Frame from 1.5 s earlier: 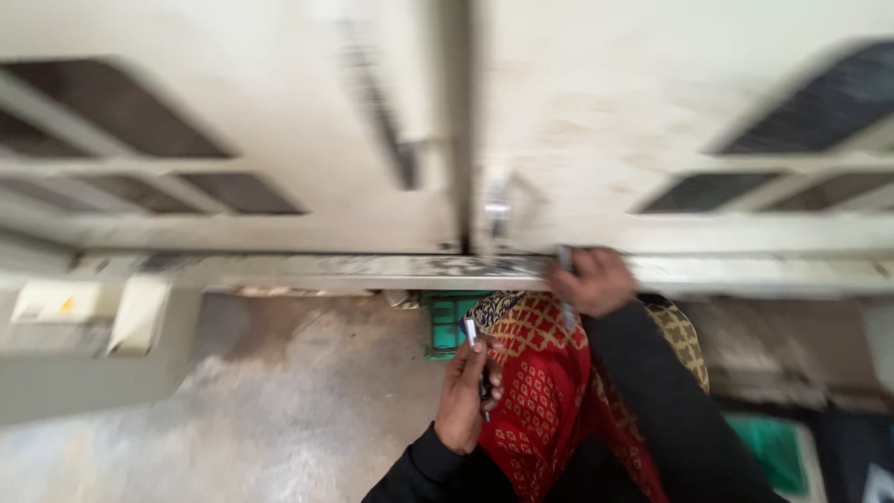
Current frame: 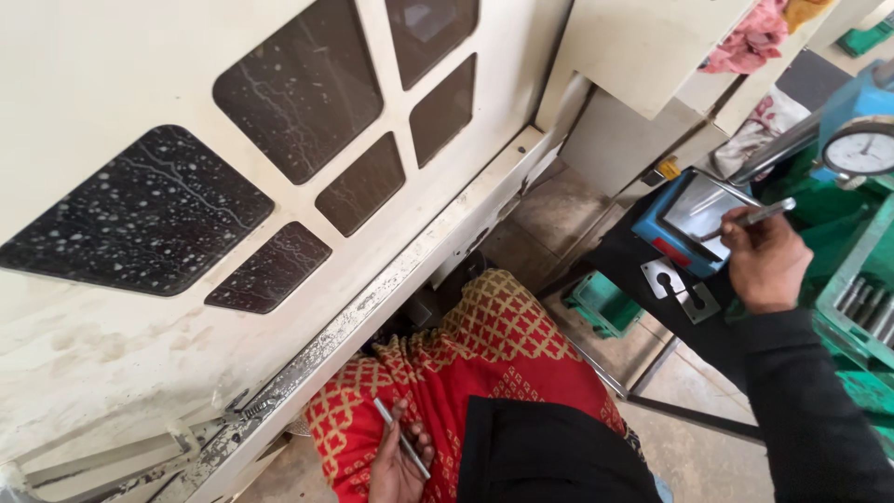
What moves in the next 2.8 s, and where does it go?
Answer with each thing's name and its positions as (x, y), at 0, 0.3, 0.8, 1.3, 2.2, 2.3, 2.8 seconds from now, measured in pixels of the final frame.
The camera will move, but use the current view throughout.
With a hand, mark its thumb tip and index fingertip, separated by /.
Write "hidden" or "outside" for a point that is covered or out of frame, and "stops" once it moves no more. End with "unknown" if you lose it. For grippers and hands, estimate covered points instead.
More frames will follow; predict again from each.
steel cylindrical pin: (754, 218) (748, 219) (746, 221) (744, 223) (759, 200) stops
steel cylindrical pin: (401, 437) (400, 437) (405, 435) (398, 415) stops
left hand: (391, 422)/(402, 402) (389, 422)/(402, 402) (393, 420)/(407, 401) (385, 404)/(395, 386) stops
right hand: (730, 224)/(730, 220) (715, 232)/(724, 228) (708, 234)/(721, 232) (707, 237)/(720, 237) (717, 216)/(730, 220) stops

